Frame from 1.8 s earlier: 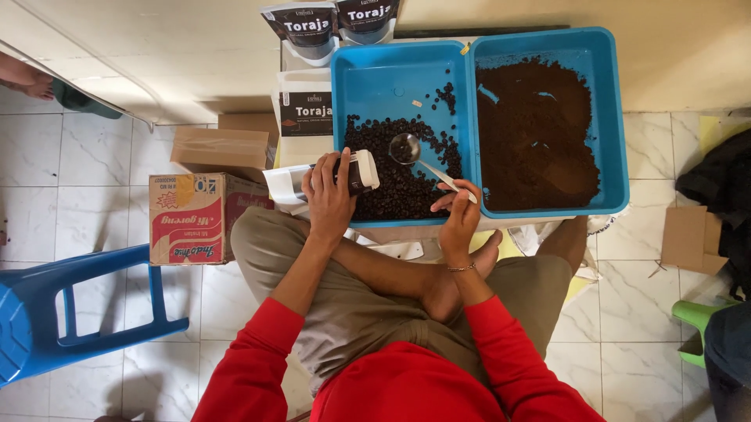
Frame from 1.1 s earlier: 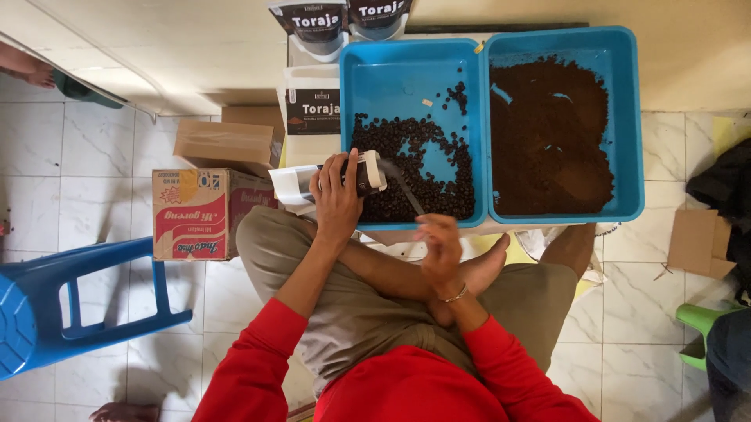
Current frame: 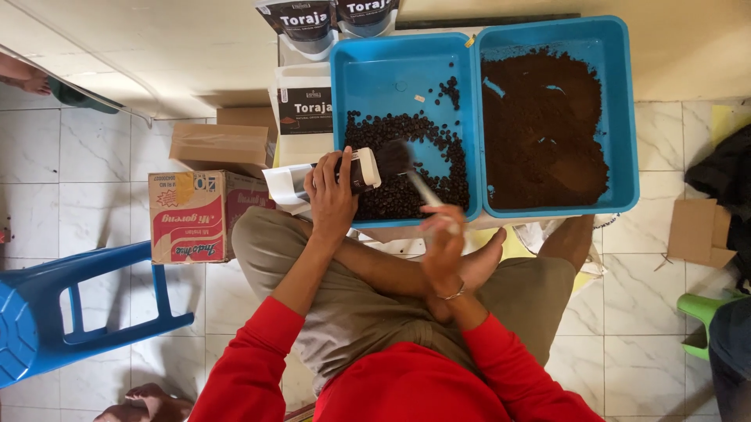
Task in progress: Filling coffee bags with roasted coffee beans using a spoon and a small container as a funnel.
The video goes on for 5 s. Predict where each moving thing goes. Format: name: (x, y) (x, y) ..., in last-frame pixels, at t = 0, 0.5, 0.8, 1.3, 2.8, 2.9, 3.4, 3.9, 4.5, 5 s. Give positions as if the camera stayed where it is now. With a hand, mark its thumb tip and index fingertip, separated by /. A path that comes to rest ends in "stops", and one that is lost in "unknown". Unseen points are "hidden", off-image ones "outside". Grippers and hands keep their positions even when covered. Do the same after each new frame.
metal spoon: (419, 184) (427, 170) (419, 186) (420, 184) (408, 191) (413, 188) (427, 167) (414, 165) (414, 169) (415, 171)
right hand: (435, 220)/(430, 215) (448, 212)/(436, 198) (453, 203)/(440, 199) (434, 222)/(426, 212) (439, 220)/(429, 213) (445, 218)/(435, 213) (444, 214)/(431, 201) (425, 207)/(415, 194) (426, 203)/(417, 195) (430, 202)/(419, 195)

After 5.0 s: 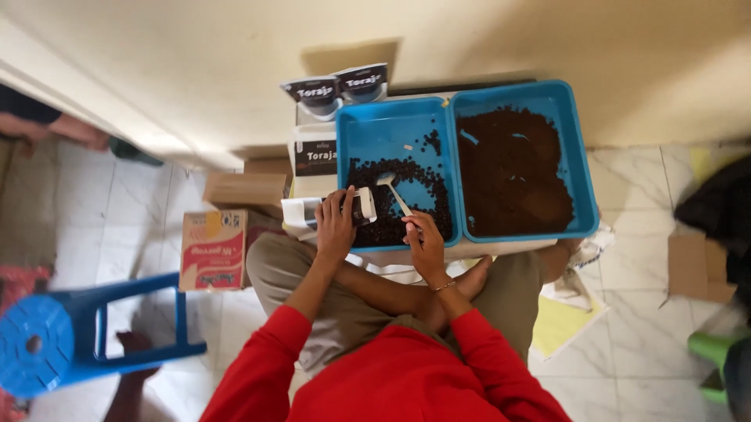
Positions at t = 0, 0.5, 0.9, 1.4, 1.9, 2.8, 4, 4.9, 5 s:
metal spoon: (398, 199) (395, 201) (395, 200) (394, 201) (394, 201) (395, 199) (396, 219) (414, 214) (417, 213)
right hand: (410, 224)/(401, 219) (410, 226)/(400, 222) (409, 225)/(400, 220) (409, 225)/(399, 221) (409, 225)/(399, 221) (409, 224)/(399, 220) (418, 232)/(408, 240) (454, 216)/(434, 216) (460, 216)/(441, 219)

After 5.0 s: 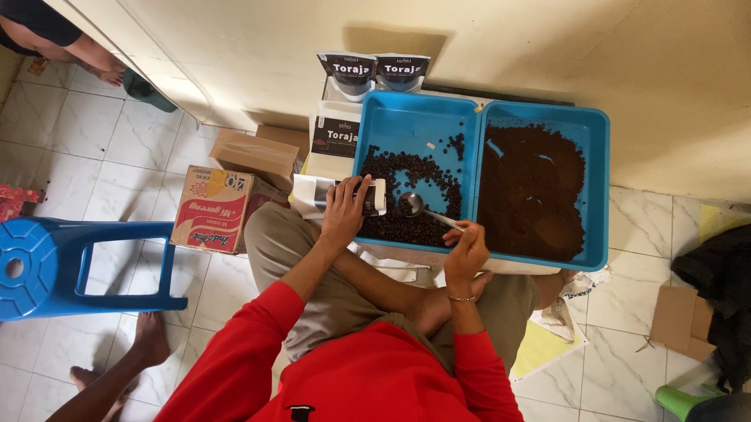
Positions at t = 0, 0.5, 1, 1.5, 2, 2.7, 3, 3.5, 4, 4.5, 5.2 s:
metal spoon: (432, 215) (410, 207) (438, 212) (434, 216) (436, 209) (409, 221) (435, 216) (453, 254) (438, 244) (440, 229) (430, 227)
left hand: (359, 198)/(369, 173) (361, 196)/(369, 173) (358, 190)/(368, 168) (358, 192)/(364, 169) (359, 192)/(360, 166) (359, 189)/(358, 165) (363, 191)/(360, 163) (367, 192)/(356, 163) (368, 196)/(361, 164) stops
right hand: (475, 226)/(454, 225) (436, 224)/(421, 226) (474, 225)/(458, 227) (457, 221)/(463, 218) (453, 225)/(448, 213) (413, 247)/(410, 232) (441, 246)/(437, 232) (454, 249)/(444, 251) (443, 245)/(435, 246) (448, 229)/(440, 232) (441, 228)/(431, 227)

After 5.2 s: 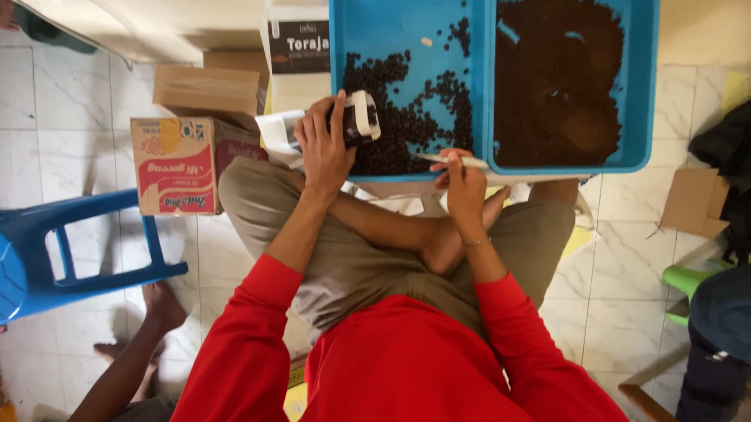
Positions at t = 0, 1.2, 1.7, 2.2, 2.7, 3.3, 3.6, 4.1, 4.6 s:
metal spoon: (439, 158) (395, 170) (398, 164) (432, 157) (458, 143) (463, 155) (452, 151) (397, 159) (401, 160)
right hand: (453, 159)/(440, 158) (392, 173)/(383, 158) (402, 190)/(393, 177) (465, 173)/(440, 183) (492, 169)/(474, 151) (486, 165)/(474, 163) (479, 169)/(461, 163) (412, 183)/(399, 166) (415, 183)/(403, 169)

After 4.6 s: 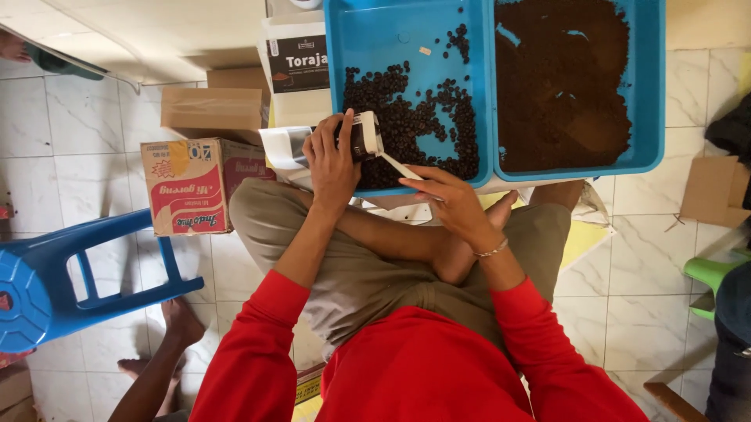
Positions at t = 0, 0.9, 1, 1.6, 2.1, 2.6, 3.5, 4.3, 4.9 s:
metal spoon: (401, 169) (449, 146) (437, 155) (414, 157) (447, 149) (448, 153) (445, 146) (433, 151) (413, 154)
left hand: (354, 139)/(349, 108) (352, 140)/(349, 109) (352, 140)/(350, 108) (354, 142)/(348, 109) (357, 138)/(343, 108) (347, 124)/(309, 105) (346, 129)/(359, 105) stops
right hand: (417, 192)/(404, 178) (467, 169)/(461, 160) (458, 173)/(450, 165) (434, 180)/(425, 172) (470, 175)/(456, 169) (473, 176)/(459, 172) (467, 169)/(453, 156) (457, 173)/(445, 160) (438, 183)/(424, 169)

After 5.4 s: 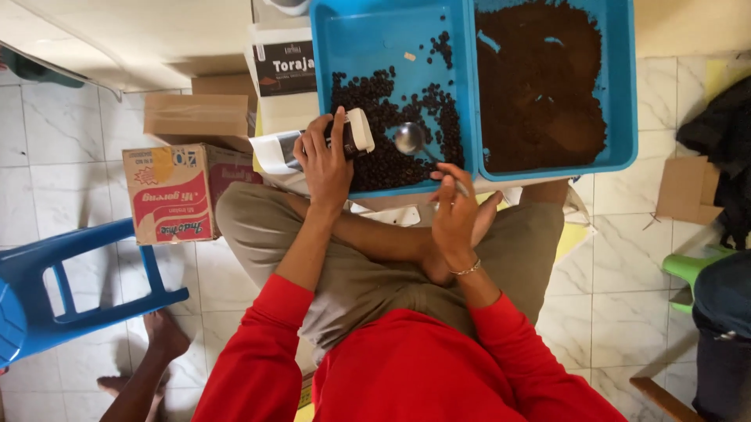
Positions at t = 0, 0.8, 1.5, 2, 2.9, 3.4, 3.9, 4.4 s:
metal spoon: (431, 157) (444, 142) (445, 137) (425, 152) (441, 134) (462, 125) (460, 170) (463, 187)
right hand: (448, 176)/(436, 165) (457, 176)/(449, 163) (455, 170)/(448, 153) (450, 171)/(440, 157) (475, 180)/(446, 163) (465, 163)/(454, 144) (461, 211)/(453, 187) (483, 207)/(472, 192)

